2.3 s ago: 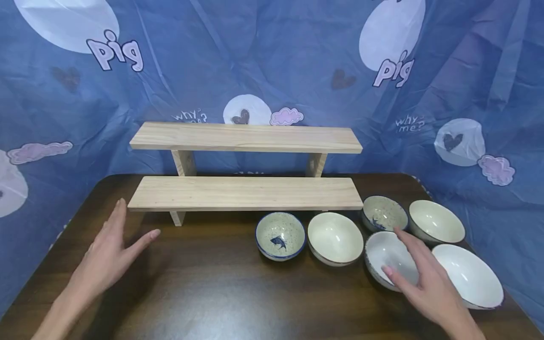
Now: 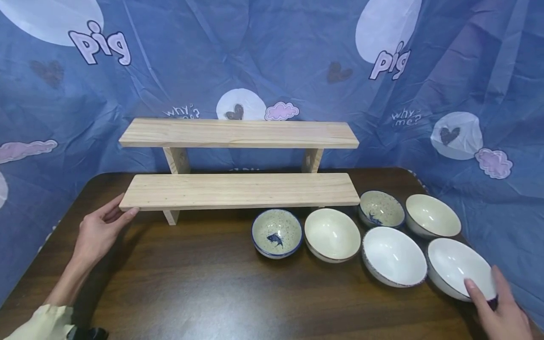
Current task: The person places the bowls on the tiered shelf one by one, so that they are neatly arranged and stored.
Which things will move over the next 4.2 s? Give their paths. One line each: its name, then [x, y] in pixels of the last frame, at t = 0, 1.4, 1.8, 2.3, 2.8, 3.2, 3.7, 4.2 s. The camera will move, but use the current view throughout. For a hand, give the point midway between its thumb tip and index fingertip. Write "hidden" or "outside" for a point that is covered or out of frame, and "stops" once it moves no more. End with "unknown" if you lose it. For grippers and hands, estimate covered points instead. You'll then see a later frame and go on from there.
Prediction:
right hand: [472, 270] [471, 272] [463, 273] [461, 272] [458, 271] [458, 270] [463, 271] [472, 267]

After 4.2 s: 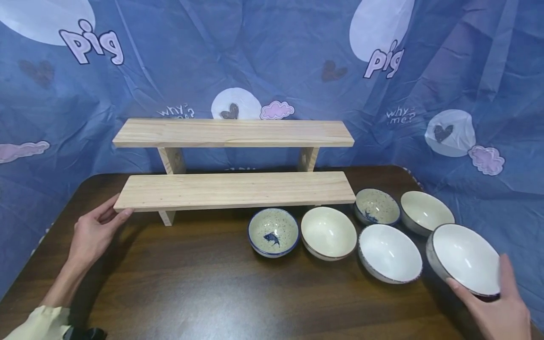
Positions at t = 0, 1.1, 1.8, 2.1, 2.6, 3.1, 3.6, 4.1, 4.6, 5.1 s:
white bowl with dark rim: [464, 261] [403, 202] [367, 180] [351, 174] [325, 160] [293, 146] [274, 142] [249, 130] [234, 123] [221, 118]
right hand: [466, 262] [405, 206] [369, 183] [354, 176] [328, 161] [299, 148] [281, 141] [259, 131] [243, 124] [231, 119]

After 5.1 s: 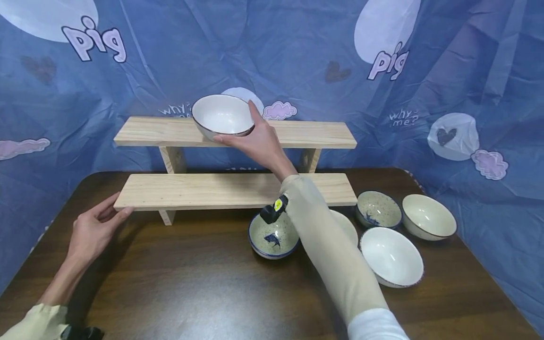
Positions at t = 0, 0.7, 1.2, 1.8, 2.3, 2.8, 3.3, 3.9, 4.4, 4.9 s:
right hand: [233, 119] [230, 115] [231, 113] [251, 124] [290, 153] [349, 185] [390, 210] [412, 234] [410, 244] [401, 254]

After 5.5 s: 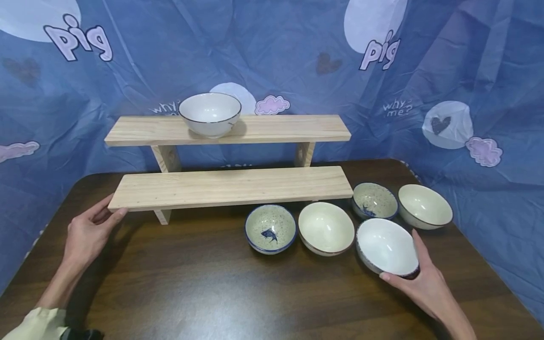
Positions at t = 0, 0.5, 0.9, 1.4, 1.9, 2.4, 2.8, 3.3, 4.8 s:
white bowl with speckled rim: [388, 248] [387, 248] [388, 248] [388, 248] [393, 243] [389, 231] [374, 216] [350, 203] [308, 157]
right hand: [390, 248] [389, 246] [389, 246] [390, 245] [395, 244] [391, 233] [377, 219] [355, 206] [316, 159]

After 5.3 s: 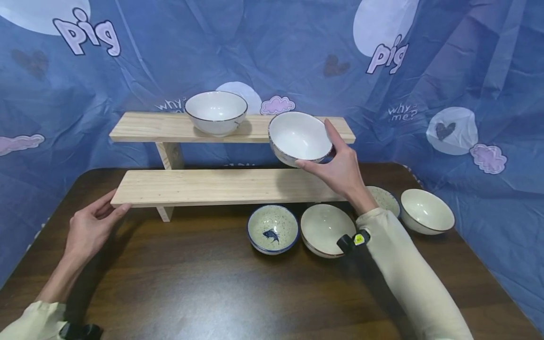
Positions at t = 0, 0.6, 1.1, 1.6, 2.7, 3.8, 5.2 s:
white bowl with speckled rim: [300, 139] [291, 128] [285, 118] [281, 114] stops
right hand: [308, 142] [299, 130] [293, 121] [287, 117] [296, 122] [338, 182] [336, 222]

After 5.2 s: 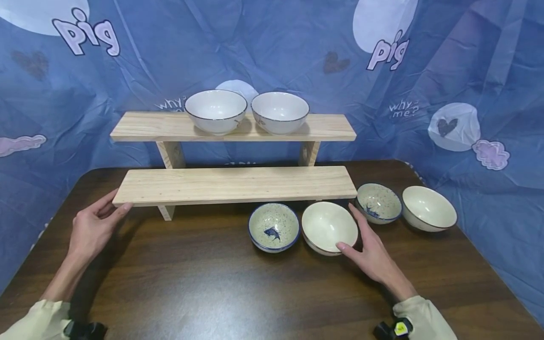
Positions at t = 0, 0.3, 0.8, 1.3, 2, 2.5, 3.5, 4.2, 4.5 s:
cream bowl with brown rim: [330, 229] [330, 229] [329, 228] [330, 229] [333, 226] [335, 219] [341, 184] [341, 160] [342, 153]
right hand: [337, 219] [333, 224] [333, 226] [333, 227] [336, 225] [338, 220] [345, 186] [345, 163] [345, 156]

